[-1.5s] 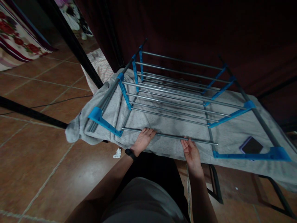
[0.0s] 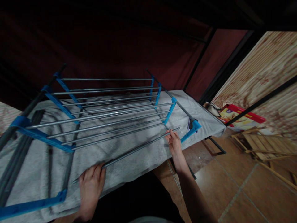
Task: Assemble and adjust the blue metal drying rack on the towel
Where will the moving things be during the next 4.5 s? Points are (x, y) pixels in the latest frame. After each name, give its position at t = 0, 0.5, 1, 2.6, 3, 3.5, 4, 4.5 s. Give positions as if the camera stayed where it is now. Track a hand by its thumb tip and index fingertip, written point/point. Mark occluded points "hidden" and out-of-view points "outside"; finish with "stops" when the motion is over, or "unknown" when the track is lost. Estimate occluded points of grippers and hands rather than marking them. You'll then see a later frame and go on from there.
silver metal rod: (139, 147) (139, 148) (136, 150) (125, 153) (122, 153) (116, 150) (107, 140) (89, 125)
left hand: (104, 170)/(105, 164) (99, 174)/(99, 168) (95, 175)/(98, 167) (119, 159)/(125, 152) (114, 165)/(123, 155) (113, 158)/(112, 149) (112, 148)/(115, 137) (94, 135)/(95, 116)
right hand: (171, 132)/(173, 134) (172, 130)/(173, 130) (170, 131)/(172, 131) (162, 144)/(163, 142) (161, 144)/(162, 141) (160, 144)/(160, 142) (152, 144)/(153, 145) (150, 148)/(149, 146)

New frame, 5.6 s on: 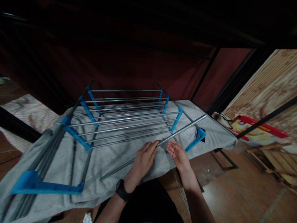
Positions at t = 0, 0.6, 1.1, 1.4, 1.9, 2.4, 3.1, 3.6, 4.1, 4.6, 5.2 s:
silver metal rod: (157, 144) (160, 152) (157, 156) (153, 158) (149, 164) (141, 165) (142, 162) (139, 160) (140, 159) (140, 159) (141, 162)
left hand: (156, 150)/(160, 142) (161, 157)/(164, 150) (151, 163)/(155, 156) (142, 165)/(145, 159) (136, 172)/(139, 165) (127, 171)/(133, 166) (123, 170)/(130, 163) (118, 168)/(125, 163) (120, 167)/(125, 161) (122, 166)/(124, 162) (124, 173)/(124, 168)
right hand: (171, 144)/(172, 142) (179, 147)/(181, 145) (180, 147)/(181, 147) (180, 150)/(181, 148) (176, 156)/(178, 158) (168, 160)/(171, 161) (168, 155)/(169, 159) (165, 154)/(167, 155) (165, 155)/(167, 154) (165, 153)/(168, 155) (168, 152)/(169, 153)

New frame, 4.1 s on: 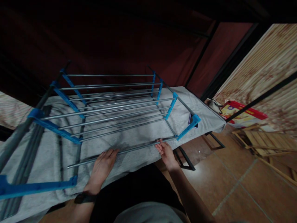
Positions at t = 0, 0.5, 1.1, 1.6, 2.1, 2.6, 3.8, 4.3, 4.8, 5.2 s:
silver metal rod: (135, 148) (135, 148) (136, 150) (134, 151) (135, 151) (135, 152) (136, 153) (134, 153) (134, 155) (132, 156)
left hand: (114, 157)/(119, 151) (116, 156)/(118, 152) (119, 162)/(119, 157) (115, 163)/(116, 159) (116, 162)/(117, 158) (117, 163)/(117, 158) (118, 164)/(119, 160) (118, 162)/(121, 157) stops
right hand: (160, 142)/(161, 141) (160, 140)/(162, 142) (162, 139)/(163, 140) (160, 141)/(161, 142) (161, 142)/(162, 142) (161, 142)/(162, 143) (179, 143)/(182, 137) unknown

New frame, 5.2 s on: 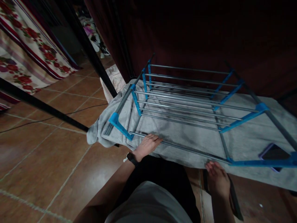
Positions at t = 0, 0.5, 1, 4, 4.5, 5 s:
left hand: (160, 144)/(163, 141) (158, 141)/(162, 139) (134, 140)/(130, 141) stops
right hand: (215, 168)/(217, 165) (190, 150)/(190, 149) (190, 149)/(190, 149) (190, 154)/(188, 152) stops

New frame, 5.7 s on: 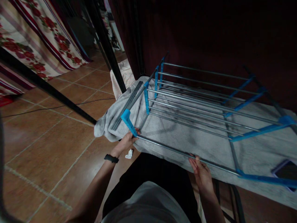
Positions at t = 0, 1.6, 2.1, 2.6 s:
blue and metal drying rack: (192, 108) (189, 102) (190, 102) (191, 104)
right hand: (197, 158)/(195, 158) (242, 180)/(243, 172) (242, 179)/(241, 172) (242, 179)/(239, 173)

